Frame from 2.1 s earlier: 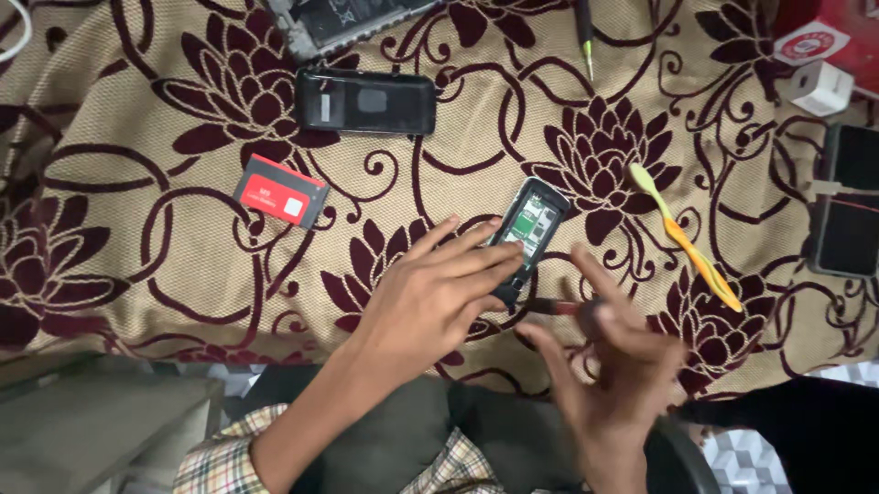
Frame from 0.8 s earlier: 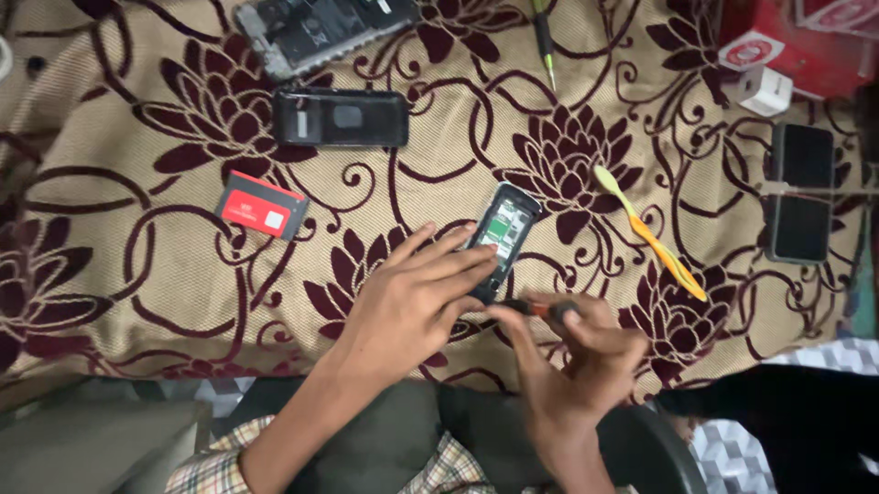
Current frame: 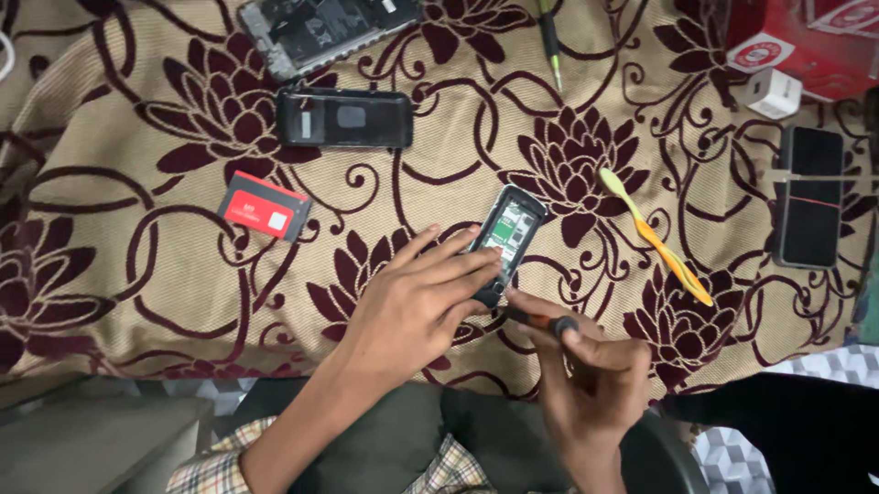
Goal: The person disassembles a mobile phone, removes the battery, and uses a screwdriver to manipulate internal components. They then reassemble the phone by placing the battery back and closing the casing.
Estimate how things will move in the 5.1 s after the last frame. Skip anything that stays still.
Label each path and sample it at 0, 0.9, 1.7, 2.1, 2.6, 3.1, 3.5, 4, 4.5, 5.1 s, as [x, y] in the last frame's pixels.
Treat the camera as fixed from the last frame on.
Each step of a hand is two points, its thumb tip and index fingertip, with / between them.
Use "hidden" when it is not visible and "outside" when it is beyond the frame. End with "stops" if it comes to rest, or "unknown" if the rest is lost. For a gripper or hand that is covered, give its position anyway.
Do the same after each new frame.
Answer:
orange and black screwdriver: [536, 321] [528, 312] [535, 306] [533, 306] [529, 310] [532, 324] [527, 328] [511, 326] [529, 315] [549, 300]
right hand: [533, 329]/[579, 331] [516, 319]/[572, 323] [518, 341]/[581, 334] [525, 324]/[589, 320] [516, 324]/[574, 326] [511, 328]/[574, 345] [522, 331]/[576, 339] [512, 331]/[545, 339] [508, 320]/[572, 332] [520, 307]/[596, 319]

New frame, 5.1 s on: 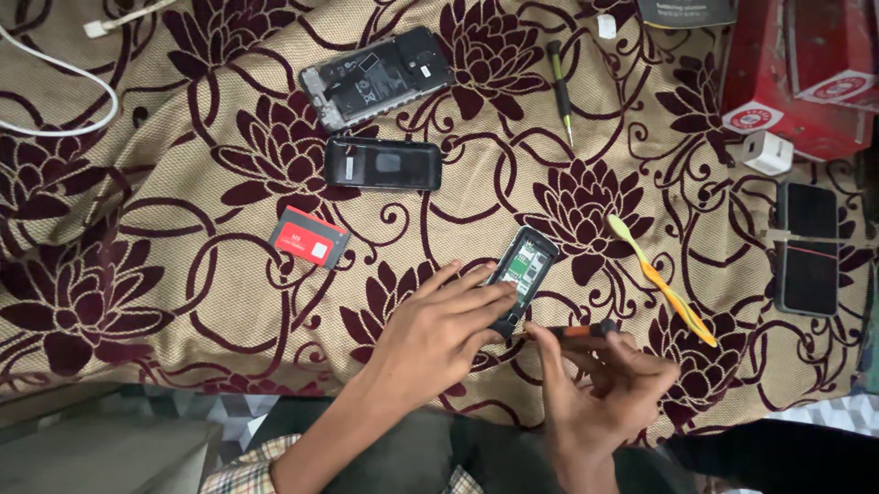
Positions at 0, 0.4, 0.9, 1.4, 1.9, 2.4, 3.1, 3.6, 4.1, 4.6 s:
small black mobile phone body: [519, 281] [519, 279] [519, 279] [519, 279] [519, 281] [521, 272] [517, 270] [500, 294] stops
red phone battery: [309, 237] [307, 231] [411, 295] [499, 338] [575, 261] [535, 257] [535, 264] [521, 296] stops
orange and black screwdriver: [566, 331] [531, 267] [425, 224] [425, 224] [425, 224] [425, 224] [425, 224] [425, 224] [423, 228] [437, 243]
left hand: [493, 336]/[509, 302] [364, 306]/[403, 246] [429, 326]/[419, 269] [475, 321]/[488, 301] [520, 336]/[487, 260] [501, 323]/[487, 269] [501, 329]/[515, 287] [491, 332]/[495, 313] [418, 268]/[412, 237] [405, 268]/[416, 238]
right hand: [539, 336]/[609, 348] [527, 244]/[586, 196] [473, 313]/[472, 266] [553, 329]/[524, 310] [578, 270]/[604, 240] [539, 264]/[561, 241] [541, 292]/[545, 260] [550, 355]/[534, 277] [562, 328]/[559, 284] [569, 319]/[568, 293]

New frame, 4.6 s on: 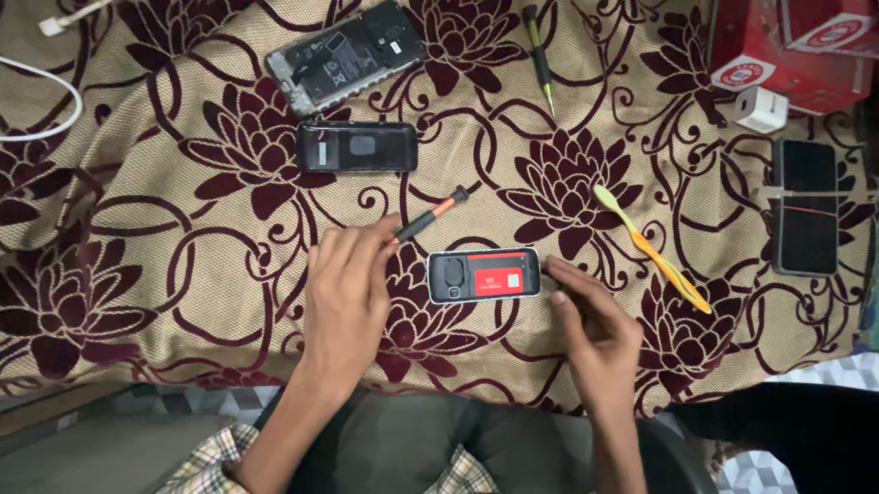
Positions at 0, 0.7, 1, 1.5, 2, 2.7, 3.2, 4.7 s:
black phone back cover: [357, 147] [357, 147] [367, 169] [490, 280] [491, 272] [490, 269] [492, 278] [490, 285]
orange and black screwdriver: [418, 225] [615, 300] [622, 390] [597, 397] [591, 395] [602, 374] [538, 315] [566, 292]
left hand: [382, 252]/[391, 221] [411, 209]/[409, 125] [394, 190]/[389, 142] [510, 273]/[511, 247] [509, 307]/[506, 239] [506, 299]/[507, 238] [503, 310]/[499, 247] [473, 305]/[477, 242]
right hand: [557, 297]/[554, 270] [656, 280]/[670, 239] [657, 369]/[668, 335] [627, 367]/[633, 339] [613, 365]/[617, 337] [606, 360]/[607, 330] [522, 325]/[527, 274] [513, 322]/[534, 268]

